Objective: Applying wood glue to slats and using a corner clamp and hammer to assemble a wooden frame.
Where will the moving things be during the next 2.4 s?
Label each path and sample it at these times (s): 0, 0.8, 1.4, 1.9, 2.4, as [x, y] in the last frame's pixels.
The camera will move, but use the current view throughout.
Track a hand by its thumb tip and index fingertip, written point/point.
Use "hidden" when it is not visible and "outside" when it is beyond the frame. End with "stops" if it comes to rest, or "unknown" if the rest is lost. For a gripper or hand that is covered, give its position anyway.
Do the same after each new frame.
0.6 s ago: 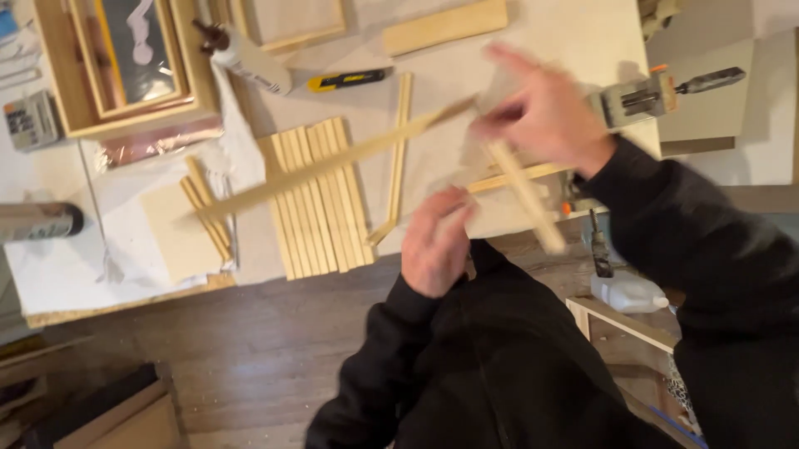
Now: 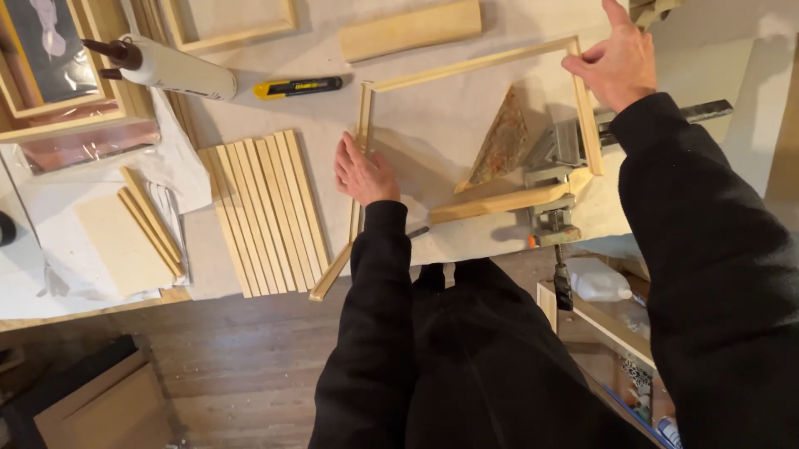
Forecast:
L-shaped wooden frame half: [506, 57] [498, 72] stops
L-shaped wooden frame half: [355, 224] [316, 250] [188, 412] [179, 432] [176, 439]
left hand: [378, 156]/[344, 135] [355, 199]/[344, 165] [305, 350]/[306, 333] [300, 372]/[298, 357] [302, 377]/[299, 363]
right hand: [569, 64]/outside [548, 85]/[563, 59] [414, 309]/[387, 298] [407, 360]/[386, 343] [395, 346]/[369, 339]

